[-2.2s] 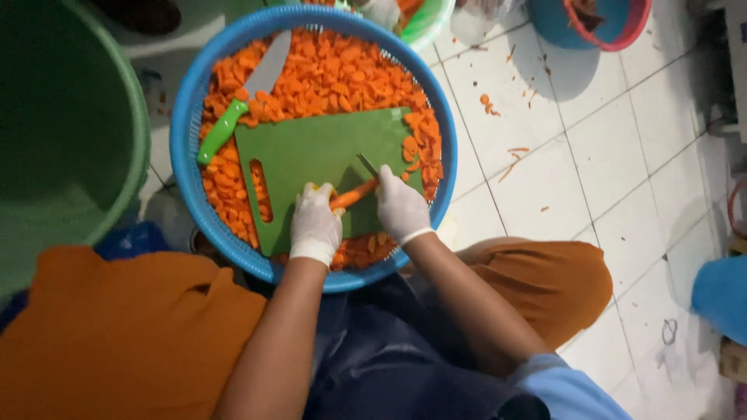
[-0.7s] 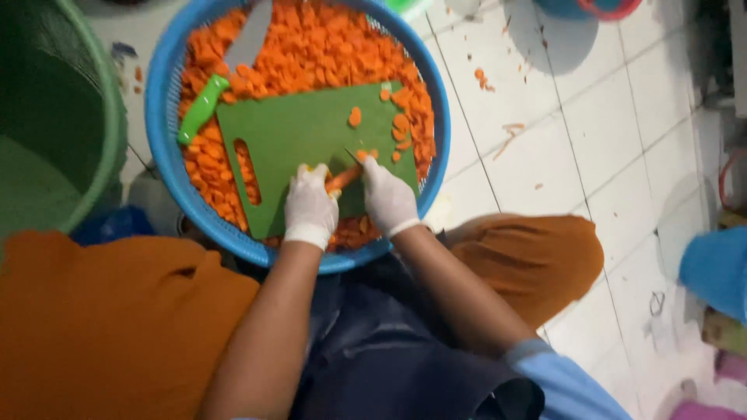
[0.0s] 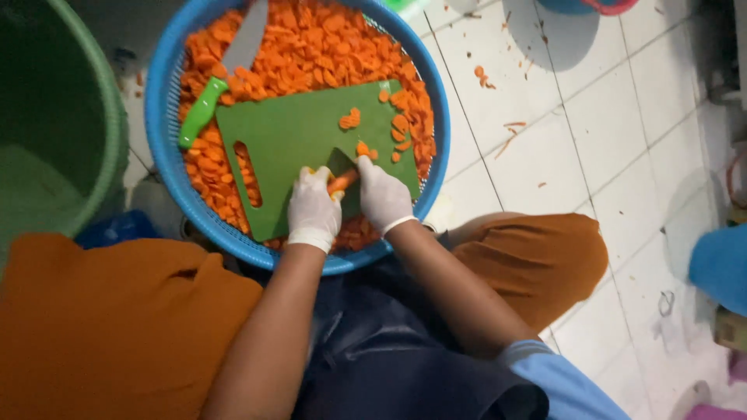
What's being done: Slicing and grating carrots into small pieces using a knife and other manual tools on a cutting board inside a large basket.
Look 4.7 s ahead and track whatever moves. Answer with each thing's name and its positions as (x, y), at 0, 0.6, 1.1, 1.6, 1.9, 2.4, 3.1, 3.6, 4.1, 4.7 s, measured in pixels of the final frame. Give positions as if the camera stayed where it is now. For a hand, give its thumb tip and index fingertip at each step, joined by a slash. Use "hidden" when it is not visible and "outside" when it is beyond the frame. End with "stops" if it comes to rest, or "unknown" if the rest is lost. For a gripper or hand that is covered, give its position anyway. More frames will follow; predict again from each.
crinkle cutter with black handle: (344, 162) (343, 167) (348, 162) (337, 170) (338, 174) (345, 174) (344, 179) (343, 173) stops
left hand: (342, 195)/(331, 183) (342, 196)/(331, 183) (342, 197)/(331, 187) (339, 197)/(327, 175) (335, 195)/(318, 165) (339, 194)/(326, 185) (337, 196)/(322, 171) (336, 194)/(325, 176) (338, 192)/(329, 186) (337, 192)/(326, 185)
right hand: (365, 178)/(360, 164) (365, 185)/(359, 170) (368, 183)/(363, 163) (358, 190)/(351, 171) (357, 193)/(350, 171) (364, 194)/(359, 174) (364, 199)/(357, 177) (365, 199)/(357, 175) (363, 190)/(356, 171) (359, 190)/(353, 178)

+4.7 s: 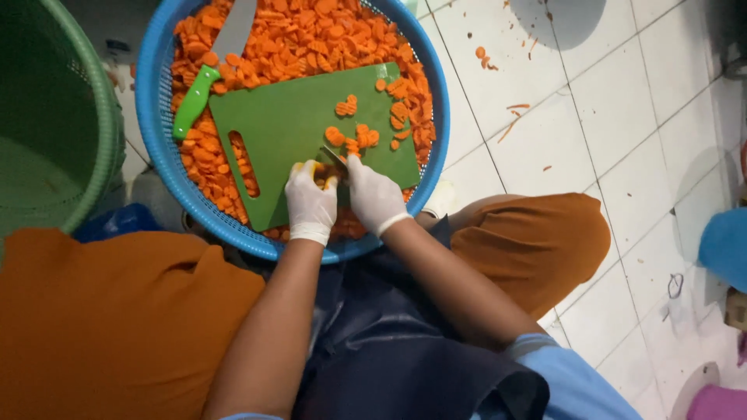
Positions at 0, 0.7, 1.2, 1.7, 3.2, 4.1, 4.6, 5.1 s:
crinkle cutter with black handle: (336, 159) (333, 165) (325, 171) (423, 143) (460, 148) (348, 164) (332, 160) (328, 163)
straight peeled carrot: (326, 174) (319, 177) (316, 176) (327, 181) (336, 161) (321, 165) (318, 167) (316, 172)
left hand: (335, 181)/(324, 174) (329, 183)/(319, 176) (330, 184)/(317, 177) (340, 192)/(338, 185) (363, 177)/(352, 158) (334, 169)/(326, 162) (336, 164)/(326, 165) (332, 170)/(324, 167)
right hand: (357, 179)/(351, 166) (357, 186)/(349, 167) (350, 184)/(340, 169) (442, 159)/(432, 146) (479, 169)/(471, 167) (363, 187)/(360, 167) (355, 182)/(350, 165) (354, 181)/(346, 164)

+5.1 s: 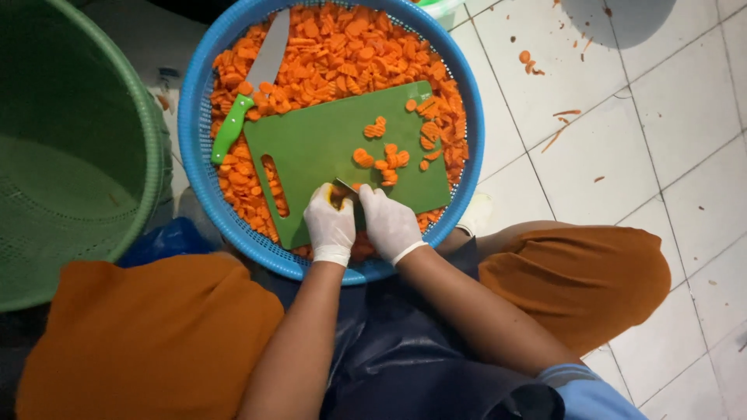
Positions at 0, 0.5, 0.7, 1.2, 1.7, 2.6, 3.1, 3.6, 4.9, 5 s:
crinkle cutter with black handle: (348, 190) (433, 152) (434, 158) (389, 192) (373, 192) (362, 189) (358, 188) (422, 159) (398, 198) (394, 201)
straight peeled carrot: (338, 197) (340, 120) stops
small heap of crinkle-cut carrot slices: (388, 160) (388, 160) (384, 175) (355, 196) (352, 192) (349, 195) (346, 195) (373, 143) stops
left hand: (350, 198)/(342, 195) (365, 182)/(365, 165) (388, 204)/(385, 175) (369, 205)/(358, 193) (362, 202)/(351, 185) (362, 196)/(353, 196) (358, 200)/(350, 196) (357, 175)/(351, 158) (392, 221)/(387, 204) (391, 222)/(387, 206)
right hand: (373, 206)/(366, 189) (439, 178)/(440, 158) (440, 181)/(440, 163) (405, 211)/(403, 199) (390, 212)/(387, 198) (384, 212)/(379, 201) (379, 211)/(375, 193) (428, 180)/(433, 167) (421, 217)/(415, 205) (418, 222)/(412, 208)

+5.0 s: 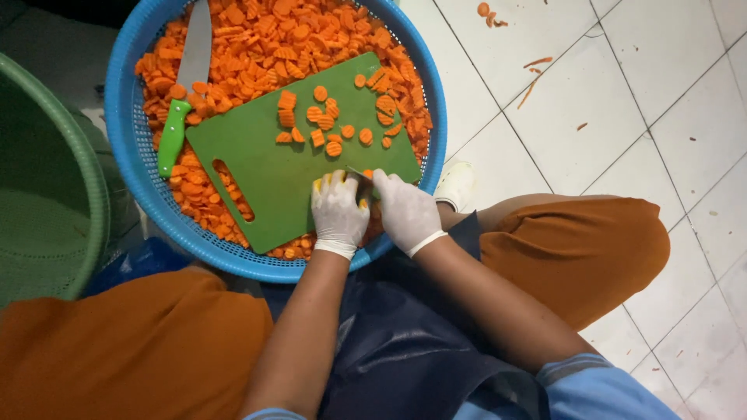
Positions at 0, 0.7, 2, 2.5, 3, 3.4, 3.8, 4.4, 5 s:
crinkle cutter with black handle: (361, 178) (384, 151) (352, 161) (357, 158) (370, 136) (379, 129) (369, 141) (349, 171) (362, 168)
left hand: (364, 200)/(357, 184) (369, 185)/(358, 178) (344, 169)/(335, 159) (345, 170)/(336, 162) (319, 132)/(313, 106) (313, 122)/(304, 111) (350, 177)/(346, 166) (348, 183)/(331, 158) (309, 152)/(274, 108)
right hand: (389, 196)/(380, 183) (398, 170)/(399, 159) (375, 179)/(367, 165) (372, 173)/(372, 164) (379, 161)/(380, 149) (389, 147)/(391, 141) (380, 162)/(381, 149) (373, 181)/(365, 170) (384, 167)/(374, 160)

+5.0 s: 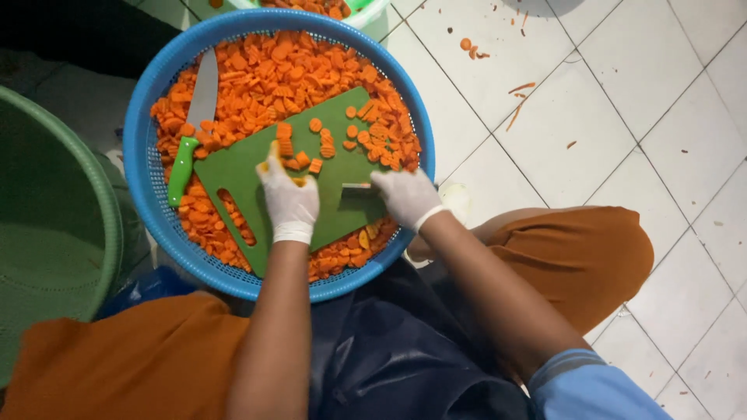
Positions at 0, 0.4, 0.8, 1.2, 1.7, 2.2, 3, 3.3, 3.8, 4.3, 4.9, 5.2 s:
crinkle cutter with black handle: (361, 192) (331, 118) (341, 142) (361, 165) stops
small heap of crinkle-cut carrot slices: (322, 146) (302, 106) (286, 116) (286, 116) hidden hidden hidden hidden hidden hidden hidden hidden
curved tapered carrot: hidden hidden hidden hidden outside outside hidden hidden hidden outside (327, 103) (327, 103)
long thin bent carrot: hidden outside outside outside outside outside outside outside outside outside (276, 60) (276, 60)
long tapered carrot: hidden hidden hidden hidden hidden outside outside outside outside outside (306, 75) (306, 75)
short pale carrot piece: hidden hidden (316, 14) (316, 14) (316, 14) (316, 14) (316, 14) (316, 14) (316, 14) (316, 14) (328, 30) (332, 36)
left hand: (311, 181)/(276, 144) (300, 139)/(278, 96) (283, 156)/(263, 127) (318, 180)/(302, 152) (314, 181)/(298, 148) (312, 181)/(297, 150) (327, 220)/(320, 203) (326, 209)/(320, 194) (329, 202)/(321, 183) (325, 187)/(309, 155) (328, 196)/(311, 185) (327, 187)/(308, 168)
right hand: (382, 190)/(373, 184) (355, 111)/(343, 101) (364, 139)/(354, 130) (333, 80)/(336, 74) (320, 55)/(326, 46) outside outside outside (285, 6)/outside outside outside/(321, 7) (338, 42)/(335, 40)

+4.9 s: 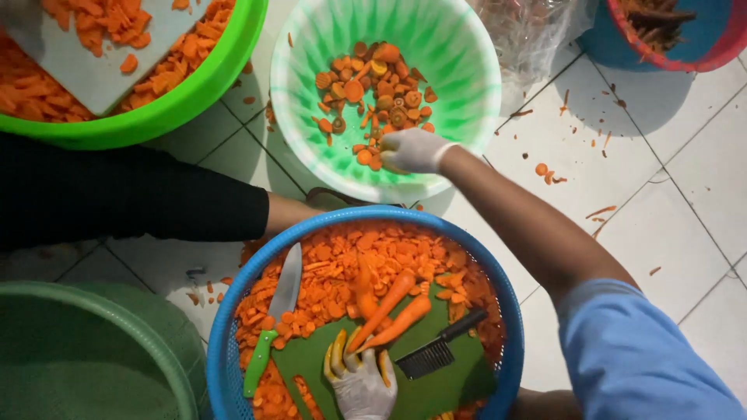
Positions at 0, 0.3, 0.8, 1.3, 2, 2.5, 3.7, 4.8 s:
crinkle cutter with black handle: (431, 354) (431, 354) (431, 354) (431, 354) (420, 338) (390, 319) (375, 319) (461, 291)
curved tapered carrot: (400, 322) (400, 322) (400, 322) (400, 322) (385, 303) (344, 373) (362, 351) (371, 359)
short pale carrot piece: (385, 157) (387, 156) (480, 218) (340, 222) stops
left hand: (386, 356)/(368, 344) (386, 348)/(367, 327) (396, 350)/(378, 336) (372, 311)/(358, 303) (387, 281)/(366, 254) (333, 338)/(313, 332) (366, 326)/(346, 322) (368, 336)/(356, 331)
right hand: (388, 158)/(386, 157) (393, 164)/(390, 158) (491, 233)/(471, 218) (440, 287)/(435, 274) (437, 325)/(441, 313) (403, 312)/(401, 301) (400, 312)/(390, 287) (468, 265)/(469, 243)

